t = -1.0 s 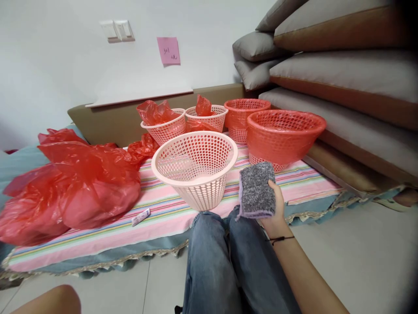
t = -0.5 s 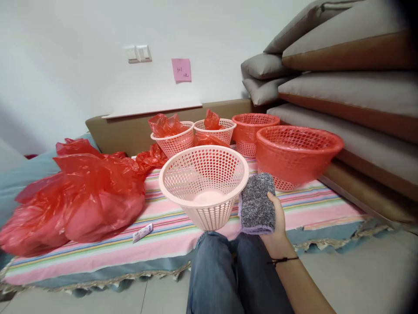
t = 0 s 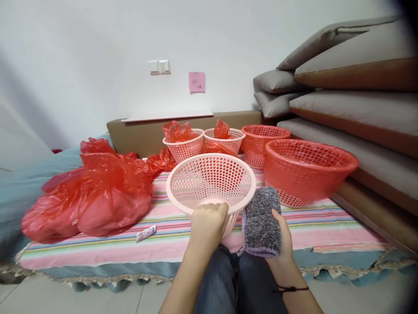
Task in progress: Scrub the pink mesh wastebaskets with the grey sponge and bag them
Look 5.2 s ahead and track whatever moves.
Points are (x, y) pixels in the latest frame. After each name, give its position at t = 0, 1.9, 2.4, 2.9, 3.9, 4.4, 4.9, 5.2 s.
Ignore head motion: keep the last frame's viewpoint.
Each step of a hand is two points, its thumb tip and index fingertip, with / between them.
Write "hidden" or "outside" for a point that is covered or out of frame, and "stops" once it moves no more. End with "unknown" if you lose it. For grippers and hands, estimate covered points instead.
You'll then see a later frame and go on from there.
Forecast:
pink mesh wastebasket: (211, 190) (239, 215) (239, 215) (240, 215) (245, 217) (246, 215) (233, 189) (233, 189)
grey sponge cloth: hidden (237, 220) (238, 220) (237, 220) (231, 212) (227, 217) (239, 252) (248, 266)

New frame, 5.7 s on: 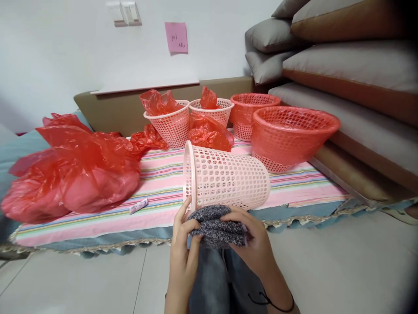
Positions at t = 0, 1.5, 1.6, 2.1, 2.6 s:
grey sponge cloth: (217, 227) (206, 219) (204, 217) (212, 222) (212, 230)
left hand: (196, 229)/(202, 228) (174, 221)/(170, 219) (174, 222)/(171, 220) (183, 224)/(184, 218) (178, 227)/(168, 216)
right hand: (224, 233)/(223, 224) (229, 253)/(225, 223) (227, 245)/(223, 214) (227, 225)/(227, 220) (229, 228)/(241, 203)

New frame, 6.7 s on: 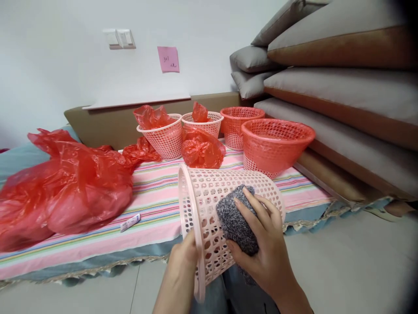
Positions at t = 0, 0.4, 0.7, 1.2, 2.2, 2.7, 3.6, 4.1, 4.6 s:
pink mesh wastebasket: (227, 222) (225, 211) (227, 207) (228, 212) (227, 210) (226, 210) (227, 203) (227, 199) (221, 196)
grey sponge cloth: (238, 222) (249, 219) (229, 212) (268, 220) (260, 212) (249, 211) (264, 211) (231, 213) (250, 215)
left hand: (202, 237)/(215, 229) (197, 234)/(205, 219) (195, 231)/(203, 214) (200, 250)/(212, 233) (193, 249)/(214, 248) (193, 251)/(212, 252) unknown
right hand: (229, 235)/(234, 202) (243, 219)/(249, 192) (221, 224)/(229, 194) (264, 204)/(273, 185) (254, 199)/(262, 181) (246, 197)/(250, 176) (257, 200)/(263, 182) (223, 221)/(229, 198) (243, 213)/(256, 195)

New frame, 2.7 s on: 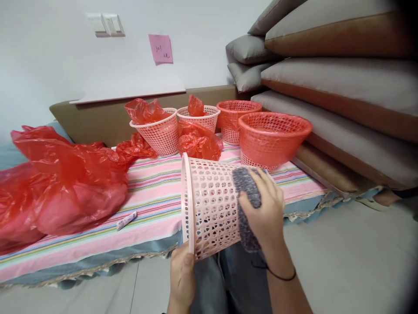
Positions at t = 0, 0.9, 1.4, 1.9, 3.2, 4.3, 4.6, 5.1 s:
pink mesh wastebasket: (225, 205) (225, 198) (226, 194) (220, 191) (219, 194) (218, 192) (219, 193) (217, 197)
grey sponge cloth: (248, 205) (263, 205) (230, 208) (249, 209) (211, 214) (209, 218) (214, 212) (235, 201)
right hand: (245, 191)/(249, 170) (256, 194)/(261, 176) (222, 216)/(228, 193) (242, 207)/(254, 189) (203, 225)/(205, 202) (201, 231)/(200, 215) (206, 223)/(207, 204) (224, 198)/(232, 179)

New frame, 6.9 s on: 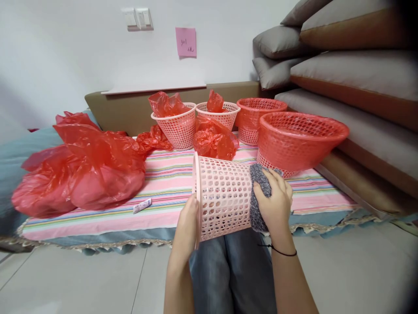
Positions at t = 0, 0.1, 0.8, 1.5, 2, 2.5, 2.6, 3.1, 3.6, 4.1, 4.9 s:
grey sponge cloth: (263, 195) (263, 196) (228, 194) (255, 197) (255, 198) (255, 198) (253, 198) (227, 194) (266, 194) (261, 196) (256, 192)
left hand: (201, 192)/(213, 194) (198, 184)/(209, 185) (200, 198)/(208, 191) (204, 201)/(207, 195) (206, 205)/(199, 201) (205, 207)/(197, 199) (206, 207)/(198, 200) (207, 209)/(194, 207) (208, 213)/(192, 213) (206, 211)/(195, 204) (206, 216)/(193, 218)
right hand: (256, 182)/(261, 169) (258, 182)/(262, 170) (223, 193)/(224, 174) (251, 187)/(254, 171) (250, 188)/(254, 172) (251, 188)/(254, 172) (247, 188)/(251, 172) (222, 191)/(225, 172) (262, 183)/(268, 171) (255, 184)/(260, 170) (251, 180)/(255, 165)

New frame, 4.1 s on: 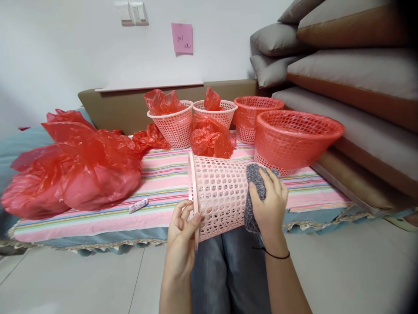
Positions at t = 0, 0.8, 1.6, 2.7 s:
left hand: (201, 211)/(191, 203) (201, 216)/(188, 217) (199, 218)/(187, 204) (203, 211)/(196, 209)

